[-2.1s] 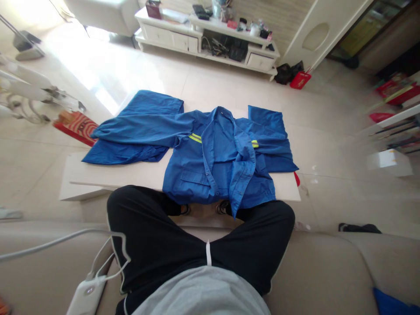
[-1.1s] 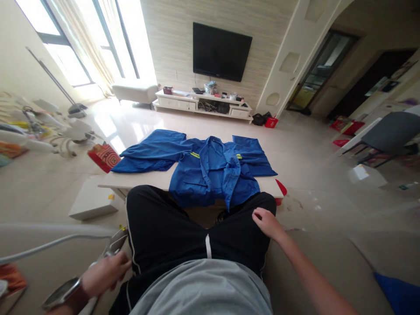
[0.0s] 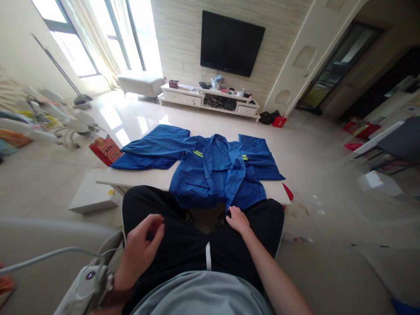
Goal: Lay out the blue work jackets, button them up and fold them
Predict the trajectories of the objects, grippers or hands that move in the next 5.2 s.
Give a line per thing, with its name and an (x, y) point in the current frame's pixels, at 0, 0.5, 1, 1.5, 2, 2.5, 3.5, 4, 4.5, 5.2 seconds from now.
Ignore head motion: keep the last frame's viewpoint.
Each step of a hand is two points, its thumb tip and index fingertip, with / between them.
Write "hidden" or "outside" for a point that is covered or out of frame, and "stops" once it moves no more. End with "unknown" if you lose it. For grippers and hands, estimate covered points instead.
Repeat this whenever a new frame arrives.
left hand: (165, 226)/(165, 222) (193, 187)/(191, 180) (192, 179)/(190, 172) (200, 204)/(199, 204) (201, 203)/(198, 203) (204, 202)/(199, 201) (210, 208)/(206, 209) (213, 213)/(209, 216) stops
right hand: (228, 216)/(228, 213) (234, 201)/(235, 191) (228, 193)/(231, 185) (224, 204)/(225, 196) (224, 200)/(221, 198) (226, 200)/(224, 198) (219, 204)/(219, 205) (214, 209)/(215, 209) stops

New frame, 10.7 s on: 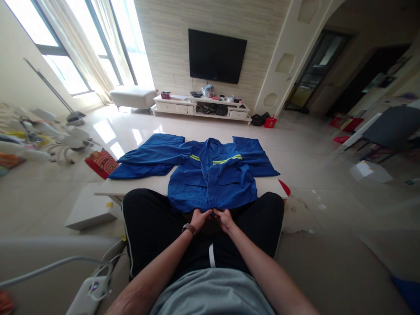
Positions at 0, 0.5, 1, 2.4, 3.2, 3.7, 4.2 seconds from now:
left hand: (212, 211)/(209, 217) (212, 210)/(209, 217) (215, 212)/(212, 217) (209, 212)/(208, 214) (215, 208)/(214, 209) (215, 208)/(213, 213) (183, 198)/(180, 202)
right hand: (213, 210)/(214, 210) (212, 210)/(214, 210) (215, 209)/(215, 212) (214, 214)/(212, 210) (215, 206)/(213, 208) (214, 204)/(212, 206) (220, 197)/(220, 200)

